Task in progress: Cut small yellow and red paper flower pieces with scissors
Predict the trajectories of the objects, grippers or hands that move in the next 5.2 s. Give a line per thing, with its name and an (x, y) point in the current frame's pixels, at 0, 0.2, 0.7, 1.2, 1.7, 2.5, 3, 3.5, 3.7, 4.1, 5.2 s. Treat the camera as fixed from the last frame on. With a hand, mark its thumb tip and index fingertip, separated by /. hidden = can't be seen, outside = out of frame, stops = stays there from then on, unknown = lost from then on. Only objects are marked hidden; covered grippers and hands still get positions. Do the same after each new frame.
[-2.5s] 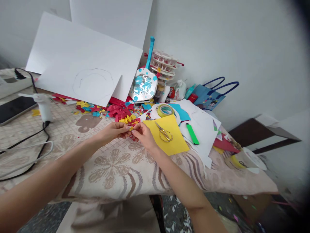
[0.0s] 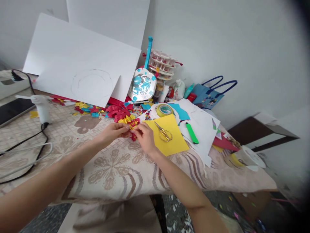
gold-handled scissors: (164, 133) (164, 133) (164, 133) (164, 133) (164, 133) (164, 133) (164, 133) (164, 129) (176, 123) (203, 134) (203, 135)
small yellow paper flower: (132, 127) (132, 129) (132, 128) (130, 130) (116, 119) (120, 115) stops
left hand: (131, 127)/(131, 130) (130, 129)/(131, 131) (130, 129)/(131, 131) (131, 130)/(130, 133) (120, 119)/(117, 119) (125, 122)/(123, 123) (127, 123)/(126, 122) (128, 125)/(127, 125) (128, 125)/(128, 124) (129, 126)/(128, 124) (142, 159)/(149, 152)
right hand: (133, 130)/(134, 133) (135, 127)/(136, 131) (137, 124)/(136, 130) (133, 129)/(134, 132) (151, 118)/(149, 122) (164, 120)/(164, 125) (166, 136)/(168, 132) (166, 135)/(167, 129) (179, 129)/(180, 125) (204, 135)/(205, 134) (184, 156)/(178, 144)

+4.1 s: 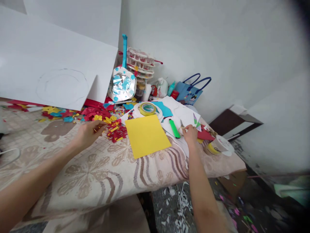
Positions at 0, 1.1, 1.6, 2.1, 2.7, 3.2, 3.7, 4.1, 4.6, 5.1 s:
yellow paper sheet: (147, 135) (145, 136) (144, 139) (136, 154) (136, 148) stops
left hand: (106, 128)/(107, 126) (121, 161)/(129, 153) (131, 161)/(135, 156) (107, 182)/(115, 177) (115, 162)/(114, 157) (114, 165)/(114, 157) (112, 171)/(110, 174) (113, 170)/(108, 175) (114, 169)/(108, 175) (114, 167)/(108, 174)
right hand: (184, 129)/(185, 128) (166, 152)/(159, 140) (167, 156)/(159, 153) (163, 171)/(156, 169) (159, 159)/(161, 158) (160, 164)/(161, 155) (160, 166)/(160, 169) (158, 163)/(162, 168) (158, 162)/(162, 169) (157, 160)/(162, 168)

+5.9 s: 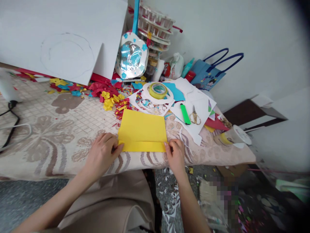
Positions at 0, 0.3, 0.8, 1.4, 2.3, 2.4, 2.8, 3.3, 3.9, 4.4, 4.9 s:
left hand: (121, 145)/(116, 150) (121, 145)/(116, 150) (121, 144)/(116, 150) (121, 145)/(115, 150) (116, 155)/(117, 155) (117, 152)/(116, 154) (119, 148)/(114, 152) (119, 147)/(114, 151) (119, 148)/(114, 152) (116, 151)/(141, 147) (119, 159)/(148, 159)
right hand: (167, 144)/(168, 150) (166, 144)/(168, 150) (166, 144)/(168, 150) (166, 145)/(168, 150) (169, 154)/(168, 156) (169, 151)/(170, 156) (168, 151)/(169, 157) (168, 152)/(169, 158) (168, 152)/(169, 151) (165, 154)/(151, 148) (159, 159)/(144, 154)

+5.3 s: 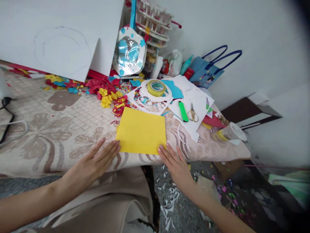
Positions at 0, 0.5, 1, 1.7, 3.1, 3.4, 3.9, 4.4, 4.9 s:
yellow paper sheet: (142, 131) (140, 132) (140, 138) (102, 124) (105, 128) (107, 128) stops
green utility knife: (183, 111) (183, 111) (183, 111) (182, 107) (168, 139) (155, 167) (152, 170) (170, 138) (155, 166)
left hand: (107, 165)/(125, 151) (99, 154)/(111, 142) (126, 142)/(121, 125) (104, 157)/(107, 155) (125, 148)/(134, 137) (126, 144)/(135, 134) (131, 145)/(136, 134) (130, 148)/(134, 136) (132, 150)/(134, 134)
right hand: (171, 161)/(158, 151) (172, 163)/(164, 151) (176, 163)/(167, 150) (184, 112)/(186, 105) (173, 148)/(170, 134) (162, 176)/(155, 159) (160, 180)/(153, 163) (173, 146)/(172, 134) (163, 175)/(157, 159)

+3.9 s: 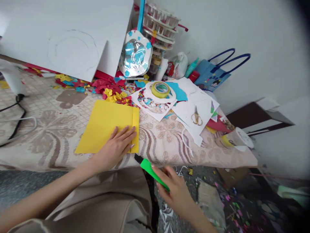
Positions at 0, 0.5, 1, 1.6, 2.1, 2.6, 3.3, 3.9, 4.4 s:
green utility knife: (153, 172) (172, 141) (156, 168) (150, 173) (150, 173) (172, 157) (180, 139) stops
left hand: (133, 145)/(138, 134) (131, 149)/(137, 137) (133, 150)/(137, 134) (134, 144)/(138, 136) (137, 146)/(140, 137) (138, 148)/(142, 135) (135, 144)/(141, 135) (140, 120)/(143, 114) (141, 139)/(142, 131)
right hand: (161, 182)/(154, 165) (175, 149)/(175, 137) (164, 177)/(158, 161) (158, 186)/(151, 168) (158, 185)/(151, 167) (178, 168)/(174, 153) (140, 167)/(133, 154) (141, 165)/(134, 153) (149, 161)/(142, 149)

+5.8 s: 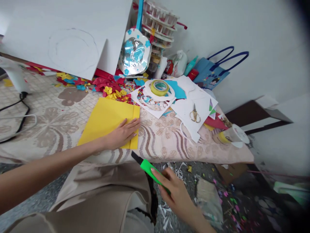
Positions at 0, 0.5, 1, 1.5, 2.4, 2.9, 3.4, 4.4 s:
green utility knife: (151, 171) (148, 170) (150, 168) (152, 167) (153, 165) stops
left hand: (136, 133)/(143, 126) (138, 133)/(144, 124) (139, 135)/(144, 125) (139, 136)/(143, 127) (138, 141)/(142, 130) (138, 142)/(142, 131) (141, 143)/(142, 132) (138, 142)/(142, 132)

